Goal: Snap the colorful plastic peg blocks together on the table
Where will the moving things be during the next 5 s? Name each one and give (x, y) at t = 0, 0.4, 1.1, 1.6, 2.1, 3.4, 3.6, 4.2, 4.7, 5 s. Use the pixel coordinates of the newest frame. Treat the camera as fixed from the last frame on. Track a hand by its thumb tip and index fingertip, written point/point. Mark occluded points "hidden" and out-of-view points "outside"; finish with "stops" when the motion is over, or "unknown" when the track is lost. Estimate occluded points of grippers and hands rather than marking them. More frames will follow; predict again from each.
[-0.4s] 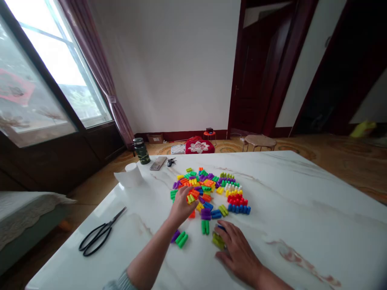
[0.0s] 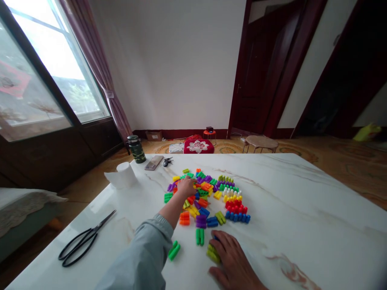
orange two-peg block: (198, 171) (198, 171) (198, 171) (198, 171) (199, 170) (211, 230) (216, 245) (220, 243) (222, 223) (218, 206)
left hand: (196, 191)/(197, 181) (193, 190)/(198, 189) (212, 195)/(209, 180) (210, 188)/(205, 190) (204, 183)/(206, 174) (197, 248)/(206, 247) (199, 260)/(212, 261) (190, 213)/(194, 209) (178, 201)/(181, 196) (178, 215)/(181, 208)
right hand: (213, 269)/(209, 243) (213, 266)/(208, 244) (213, 263)/(209, 244) (213, 266)/(209, 243) (208, 268)/(209, 245) (216, 255)/(219, 228) (217, 256)/(216, 233) (221, 249)/(217, 246) (219, 228)/(215, 224) (238, 222)/(237, 218)

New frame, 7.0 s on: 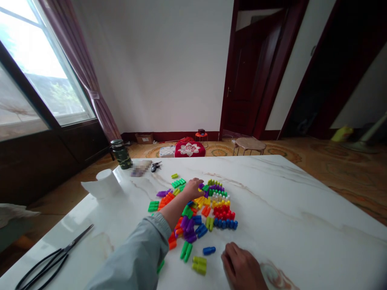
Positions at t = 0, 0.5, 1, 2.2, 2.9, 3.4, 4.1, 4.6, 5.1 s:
pile of colorful peg blocks: (190, 209) (188, 208) (186, 207) (177, 212) (177, 212) (174, 213) (173, 217) stops
orange two-peg block: (206, 211) (206, 211) (206, 211) (206, 211) (206, 211) hidden hidden hidden (198, 208)
left hand: (203, 194)/(204, 183) (202, 192)/(201, 189) (205, 190)/(202, 187) outside/(180, 265) (178, 266)/(180, 247) (178, 265)/(180, 246) (176, 264)/(178, 242) stops
right hand: (225, 253)/(226, 259) (225, 253)/(225, 259) (225, 254)/(226, 260) (227, 252)/(227, 256) (224, 258)/(226, 262) (185, 225)/(189, 210) (202, 214)/(201, 215) (199, 213)/(202, 206) (199, 211)/(199, 205)

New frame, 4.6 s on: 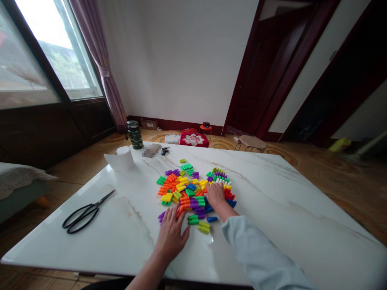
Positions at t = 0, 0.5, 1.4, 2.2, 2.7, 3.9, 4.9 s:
orange two-peg block: hidden (205, 188) (228, 216) (223, 208) (222, 208) hidden (222, 208)
orange four-peg block: hidden hidden (186, 203) (186, 203) (186, 203) (205, 204) (231, 210)
right hand: (205, 192)/(207, 187) (205, 191)/(205, 186) (230, 219)/(229, 215) (226, 212)/(226, 207) (226, 210)/(224, 205) (211, 206)/(210, 203) (238, 214)/(238, 211)

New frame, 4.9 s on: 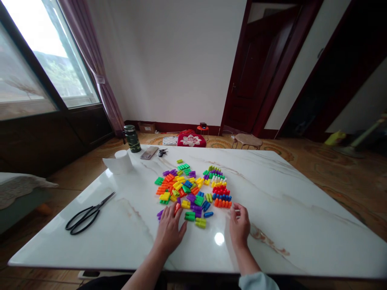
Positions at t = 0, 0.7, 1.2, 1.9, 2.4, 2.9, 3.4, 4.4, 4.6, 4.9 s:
orange four-peg block: hidden hidden (163, 191) (185, 209) (186, 211) (186, 213) (183, 204) (195, 218) (195, 220) (224, 212)
yellow peg block: hidden hidden hidden (197, 212) (198, 224) (207, 217) (210, 212) hidden hidden hidden
left hand: (184, 220)/(184, 208) (183, 222)/(187, 212) (156, 199)/(168, 189) (191, 207)/(189, 213) (194, 217)/(190, 226) (190, 202)/(182, 216) (188, 193)/(182, 206) (188, 222)/(195, 214) (192, 222)/(198, 216) (192, 218)/(197, 212)
right hand: (232, 208)/(233, 206) (201, 214)/(201, 209) (200, 213)/(200, 210) (197, 227)/(203, 205) (200, 226)/(195, 219) (208, 220)/(204, 212) (211, 214)/(211, 208) (197, 219)/(195, 215) (197, 221)/(196, 219) (225, 214)/(225, 211)

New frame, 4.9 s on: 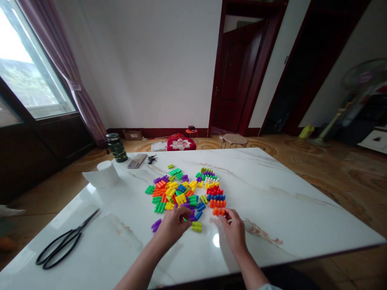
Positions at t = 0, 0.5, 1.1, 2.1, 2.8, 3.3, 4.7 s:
blue single-peg block: hidden hidden hidden (200, 215) (200, 215) (200, 215) (203, 223)
orange four-peg block: (221, 204) (221, 204) (221, 204) (221, 204) (221, 204) hidden (210, 215)
left hand: (188, 223)/(193, 216) (186, 223)/(191, 217) (183, 222)/(187, 217) (183, 220)/(183, 203) (186, 219)/(186, 208) (187, 221)/(186, 207) (186, 218)/(183, 197)

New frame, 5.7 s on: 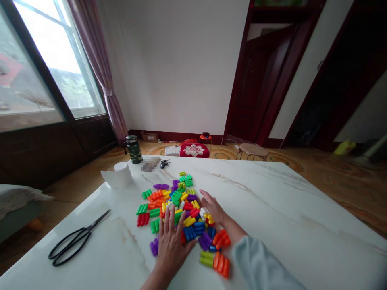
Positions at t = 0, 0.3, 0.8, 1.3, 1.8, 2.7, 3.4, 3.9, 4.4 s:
pile of colorful peg blocks: (183, 212) (177, 212) (168, 210) (162, 213) (161, 208) (162, 212) (162, 216) (164, 212) (165, 213)
lime two-peg block: (207, 259) (205, 261) (175, 251) (173, 258) (170, 266) stops
purple three-peg block: (155, 246) (155, 246) (140, 259) (135, 262) (135, 262) (135, 262) (135, 262) (135, 262) hidden
orange four-peg block: (222, 238) (216, 240) (186, 227) (184, 230) (182, 234) stops
orange four-peg block: (222, 264) (219, 263) (187, 248) (190, 249) stops
left hand: (194, 237)/(187, 212) (206, 269)/(200, 226) (177, 246)/(176, 218) (195, 229)/(200, 211) (192, 197)/(192, 194) (198, 209)/(197, 198) (206, 258)/(204, 227) (162, 222)/(157, 209) (162, 216)/(150, 209)
right hand: (202, 203)/(201, 194) (212, 255)/(217, 226) (193, 220)/(194, 208) (216, 221)/(215, 208) (219, 221)/(220, 208) (220, 221)/(220, 208) (220, 220)/(221, 208) (200, 211)/(209, 204) (176, 204)/(176, 194)

